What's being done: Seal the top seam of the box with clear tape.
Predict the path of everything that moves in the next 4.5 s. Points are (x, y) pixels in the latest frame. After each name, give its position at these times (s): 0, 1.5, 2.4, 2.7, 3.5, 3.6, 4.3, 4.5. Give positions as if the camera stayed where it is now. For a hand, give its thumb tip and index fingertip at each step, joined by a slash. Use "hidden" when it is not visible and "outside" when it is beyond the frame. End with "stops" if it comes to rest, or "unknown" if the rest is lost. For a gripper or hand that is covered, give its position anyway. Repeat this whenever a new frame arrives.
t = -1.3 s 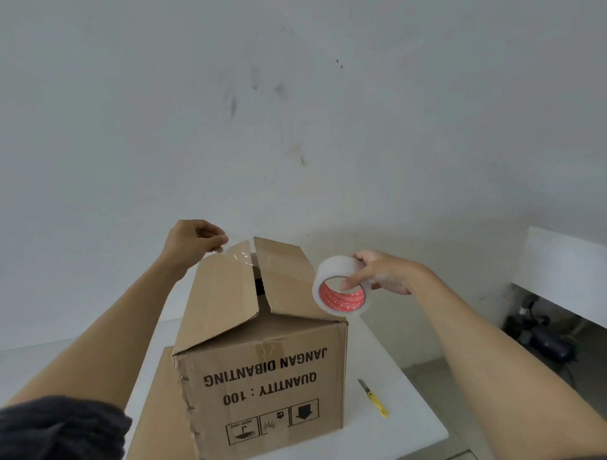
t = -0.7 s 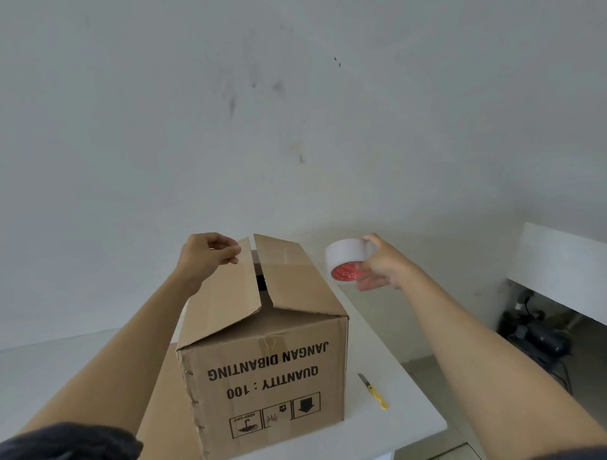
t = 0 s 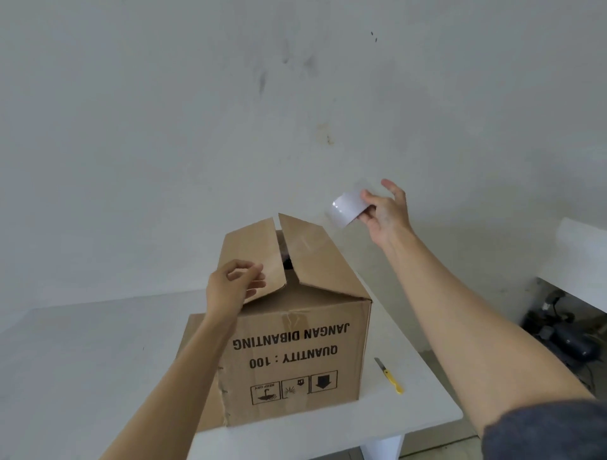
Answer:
roll of clear tape with red core: (349, 205) (323, 244) (315, 230) (308, 246) (302, 236) (301, 238) (306, 238) (302, 235)
left hand: (260, 264)/(258, 268) (263, 309)/(261, 315) (278, 312)/(274, 317) (277, 313)/(273, 318) (282, 318)/(279, 322) (284, 316)/(281, 321) (298, 327)/(284, 325) (301, 327)/(286, 327)
right hand: (359, 195)/(378, 181) (328, 245)/(347, 225) (327, 218)/(320, 226) (307, 233)/(298, 233) (302, 236)/(301, 231) (301, 237)/(300, 231) (303, 233)/(304, 229) (300, 238)/(300, 231)

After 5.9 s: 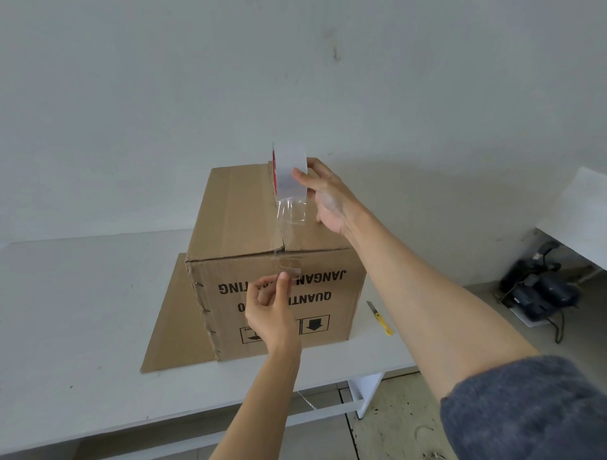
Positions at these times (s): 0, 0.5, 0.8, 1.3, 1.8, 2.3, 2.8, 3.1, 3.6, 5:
left hand: (286, 276)/(279, 281) (283, 275)/(279, 282) (280, 272)/(279, 282) (285, 271)/(232, 244) (281, 272)/(278, 238) (283, 266)/(278, 237) (287, 260)/(289, 241) (287, 256)/(289, 245) (285, 257)/(285, 246) (269, 273)/(295, 243)
right hand: (290, 172)/(291, 165) (288, 175)/(289, 168) (288, 176)/(289, 167) (287, 174)/(287, 166) (289, 180)/(289, 169) (288, 184)/(287, 167) stops

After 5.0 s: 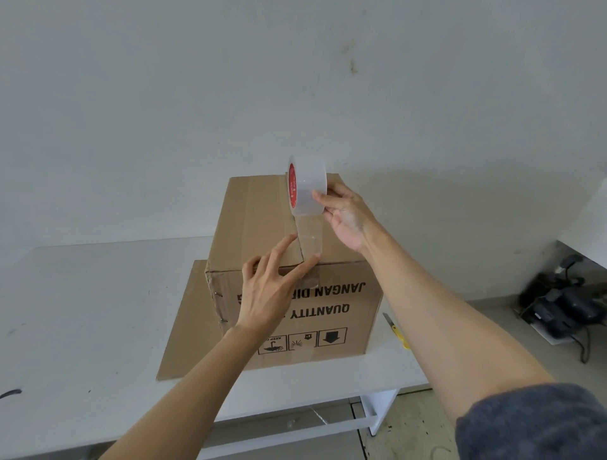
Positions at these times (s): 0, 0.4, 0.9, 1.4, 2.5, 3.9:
roll of clear tape with red core: (307, 185) (300, 187) (297, 191) (299, 195) (299, 200) (294, 194)
left hand: (288, 282)/(315, 252) (284, 284)/(315, 254) (281, 281)/(311, 254) (288, 277)/(310, 253) (304, 267)/(318, 251) (308, 237)/(271, 210)
right hand: (311, 197)/(310, 180) (303, 199)/(302, 185) (301, 203)/(300, 190) (298, 208)/(302, 195) (293, 189)/(292, 190) (285, 174)/(284, 181)

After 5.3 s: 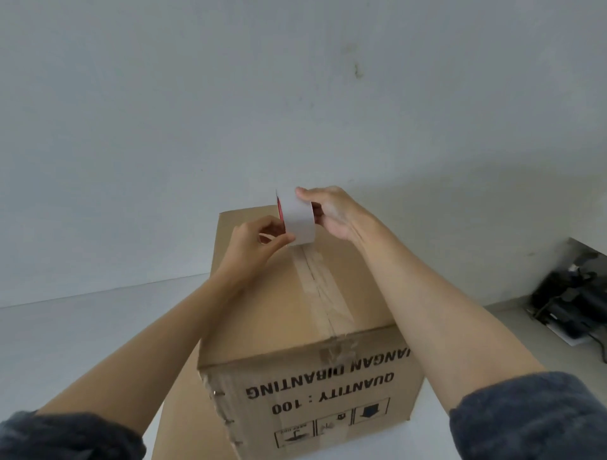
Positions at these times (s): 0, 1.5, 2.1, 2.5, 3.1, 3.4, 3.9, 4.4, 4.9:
roll of clear tape with red core: (296, 216) (291, 199) (289, 193) (290, 191) (287, 185) (284, 182) (286, 181) (283, 184) (281, 185)
printed cardboard box: (305, 327) (307, 309) (311, 308) (310, 297) (310, 289) (307, 283) (310, 276) (300, 266) (298, 263)
left hand: (294, 233)/(290, 231) (307, 237)/(271, 230) (306, 240)/(266, 226) (297, 215)/(265, 219) (300, 224)/(265, 208) (299, 224)/(265, 207) (300, 214)/(270, 209) (295, 205)/(273, 212) (295, 205)/(272, 213)
right hand: (294, 191)/(292, 201) (285, 180)/(285, 187) (286, 191)/(289, 187) (291, 194)/(289, 186) (281, 176)/(284, 179) (282, 183)/(284, 178) (279, 155)/(274, 174) (275, 169)/(276, 178) (275, 172)/(276, 179)

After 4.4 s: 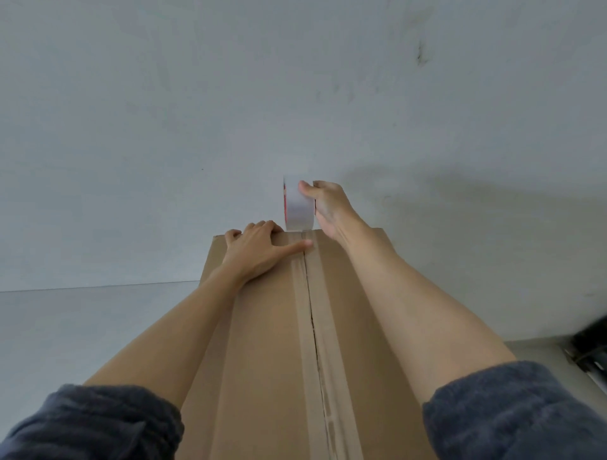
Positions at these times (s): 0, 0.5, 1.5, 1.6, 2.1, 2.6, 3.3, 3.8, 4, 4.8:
roll of clear tape with red core: (299, 203) (297, 202) (296, 207) (297, 208) (299, 208) (299, 206) (299, 204) (297, 202) (296, 210) (286, 226)
left hand: (310, 240)/(283, 237) (310, 239)/(281, 238) (310, 238)/(279, 239) (306, 233)/(279, 238) (302, 228)/(280, 237) (304, 222)/(278, 238) (285, 198)/(278, 219) (291, 200)/(287, 200) (288, 206)/(286, 207) (271, 217)/(268, 217)
right hand: (291, 183)/(292, 192) (291, 187)/(292, 193) (292, 198)/(297, 200) (292, 198)/(298, 201) (298, 203)/(294, 200) (299, 208)/(298, 199) (300, 208)/(299, 198) (303, 205)/(295, 197) (299, 202)/(294, 205) (285, 217)/(288, 214)

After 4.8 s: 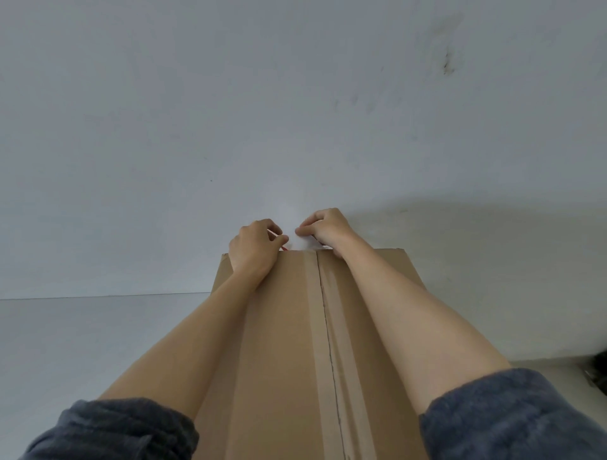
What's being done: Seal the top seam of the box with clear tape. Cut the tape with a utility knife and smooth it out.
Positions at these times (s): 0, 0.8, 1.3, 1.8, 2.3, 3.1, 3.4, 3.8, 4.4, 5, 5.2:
roll of clear tape with red core: (298, 242) (274, 235) (275, 243) stops
yellow utility knife: hidden hidden hidden hidden outside outside outside outside (485, 305) (335, 216) (345, 217)
left hand: (282, 233)/(279, 233) (291, 237)/(259, 216) (280, 255)/(268, 246) (276, 248)/(281, 243) (465, 325)/(451, 322) outside outside outside (397, 264)/(390, 262) (284, 279)/(237, 225) (289, 265)/(248, 227)
right hand: (297, 233)/(300, 230) (299, 231)/(294, 220) (288, 242)/(284, 228) (292, 234)/(294, 215) (468, 296)/(454, 293) outside outside outside (482, 320)/(479, 313) (340, 220)/(340, 225) (350, 220)/(349, 223)

